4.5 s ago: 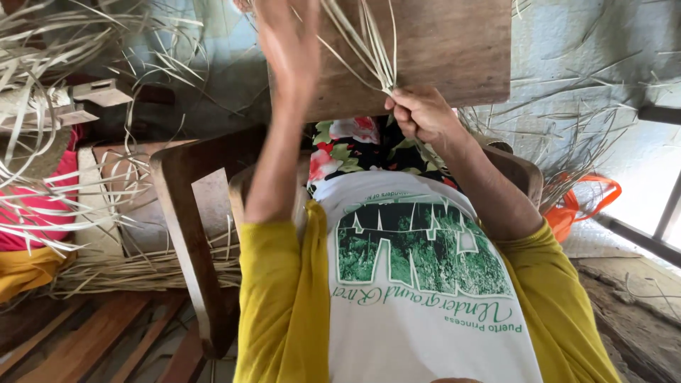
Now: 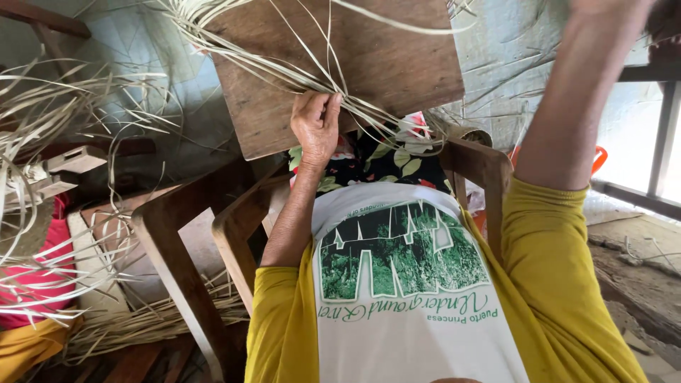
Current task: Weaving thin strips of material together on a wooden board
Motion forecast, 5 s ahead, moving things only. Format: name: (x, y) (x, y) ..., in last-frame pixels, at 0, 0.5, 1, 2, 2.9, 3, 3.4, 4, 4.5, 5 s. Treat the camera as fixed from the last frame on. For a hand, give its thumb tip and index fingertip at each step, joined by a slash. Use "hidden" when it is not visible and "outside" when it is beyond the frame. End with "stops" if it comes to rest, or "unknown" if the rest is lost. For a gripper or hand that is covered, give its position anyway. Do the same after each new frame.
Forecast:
bundle of pale strips woven together: (338, 98) (338, 101) (331, 107) (323, 112) (329, 112) (329, 112) (329, 112) (321, 108) (342, 117) (344, 115)
thin pale weaving strip: hidden hidden hidden hidden (394, 70) (345, 21) (313, 57) (272, 69) (334, 125) (335, 123)
left hand: (339, 93)/(333, 103) (316, 129)/(353, 108) (295, 98)/(295, 99) (184, 62)/(177, 98) (161, 53)/(152, 87) unknown

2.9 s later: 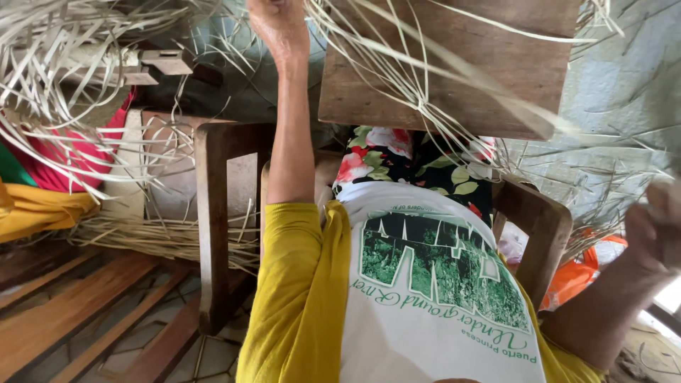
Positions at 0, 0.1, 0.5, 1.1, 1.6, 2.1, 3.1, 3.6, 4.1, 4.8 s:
bundle of pale strips woven together: (422, 106) (422, 106) (422, 106) (420, 96) (437, 112) (433, 113) (430, 108) (423, 109) (422, 104) (415, 112)
thin pale weaving strip: (495, 90) (481, 23) (451, 41) (411, 37) (442, 113) (434, 114) (436, 107) (463, 99) (489, 92) (485, 95)
right hand: (651, 217)/(668, 227) (628, 177)/(642, 175) (464, 116)/(470, 112) (430, 107)/(429, 112) (451, 121)/(450, 112) (447, 126)/(448, 129) (450, 110)/(446, 112) (519, 82)/(513, 98) (442, 120)/(448, 111) (427, 129)/(430, 125)

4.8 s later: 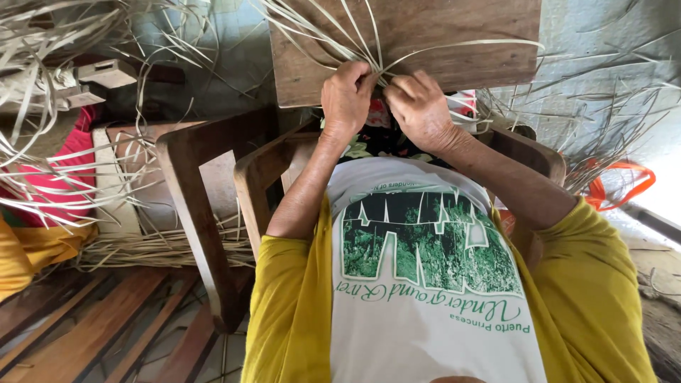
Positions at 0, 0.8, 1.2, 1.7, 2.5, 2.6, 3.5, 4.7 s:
bundle of pale strips woven together: (380, 76) (376, 68) (372, 67) (372, 67) (365, 64) (365, 65) (378, 66) (370, 63)
thin pale weaving strip: (447, 46) (453, 35) (459, 24) (457, 27) (455, 25) (453, 24) (450, 29) (464, 24)
left hand: (377, 72)/(368, 82) (368, 66)/(363, 71) (365, 72)/(364, 75) (362, 73)/(364, 73) (357, 73)/(353, 78) (355, 74)/(350, 77) (363, 65)/(367, 67) (367, 68)/(363, 69)
right hand: (392, 95)/(393, 90) (385, 64)/(380, 62) (374, 58)/(374, 57) (384, 69)/(367, 56) (371, 62)/(362, 59) (372, 66)/(368, 66) (389, 67)/(391, 74) (371, 57)/(372, 51)

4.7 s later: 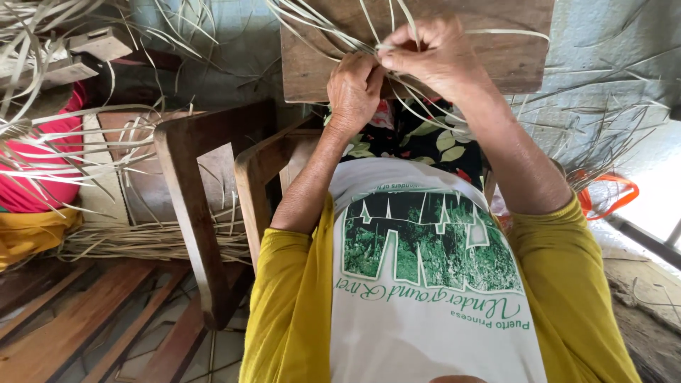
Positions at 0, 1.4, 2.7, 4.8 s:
bundle of pale strips woven together: (383, 64) (387, 69) (391, 75) (393, 71)
left hand: (378, 68)/(374, 69) (387, 68)/(377, 76) (376, 81)/(380, 70) (395, 66)/(383, 70)
right hand: (385, 58)/(387, 51) (422, 100)/(428, 87) (399, 90)/(395, 84) unknown

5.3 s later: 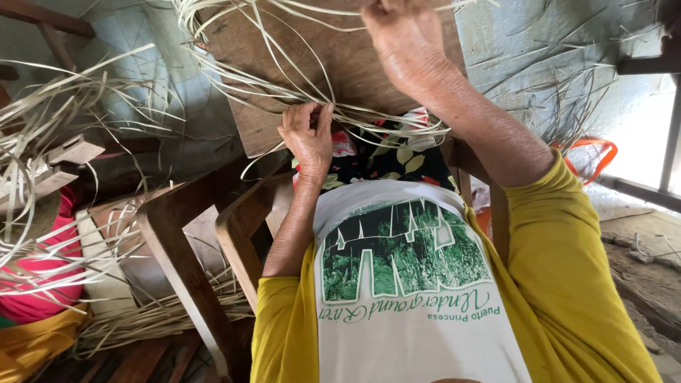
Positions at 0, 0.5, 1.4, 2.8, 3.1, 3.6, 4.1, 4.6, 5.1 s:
bundle of pale strips woven together: (331, 109) (330, 112) (303, 135) (303, 133) (303, 133) (303, 133) (303, 133) (317, 130) (322, 130)
thin pale weaving strip: (319, 11) (341, 33) (381, 73) hidden (301, 72) (252, 92) (101, 130) (202, 174) (176, 202)
thin pale weaving strip: hidden hidden hidden hidden hidden (329, 69) (381, 46) (350, 52) (320, 87)
left hand: (332, 105)/(324, 112) (357, 126)/(345, 113) (283, 127)/(291, 127) (364, 140)/(352, 122) (346, 194)/(386, 137) (332, 148)/(328, 137) (189, 115)/(189, 142) (359, 117)/(355, 109) (303, 119)/(317, 121)
right hand: (403, 14)/outside (436, 62)/(443, 64) (432, 87)/(432, 101) (534, 73)/(513, 78) (369, 148)/(352, 151) (371, 153)/(362, 154) (387, 110)/(389, 111) (363, 112)/(362, 118) (363, 142)/(366, 151)

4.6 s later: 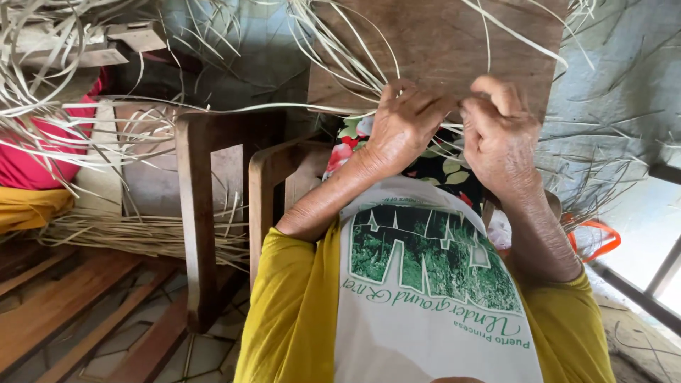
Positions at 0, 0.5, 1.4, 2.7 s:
thin pale weaving strip: (277, 105) (241, 122) (344, 76) (387, 108)
thin pale weaving strip: (487, 40) (434, 65) (471, 47) (438, 73)
left hand: (449, 110)/(453, 100) (395, 91)/(406, 99) (427, 119)/(421, 133) (378, 104)/(385, 113)
right hand: (469, 104)/(464, 109) (450, 133)/(449, 142) (433, 125)/(433, 126) (443, 145)/(439, 150)

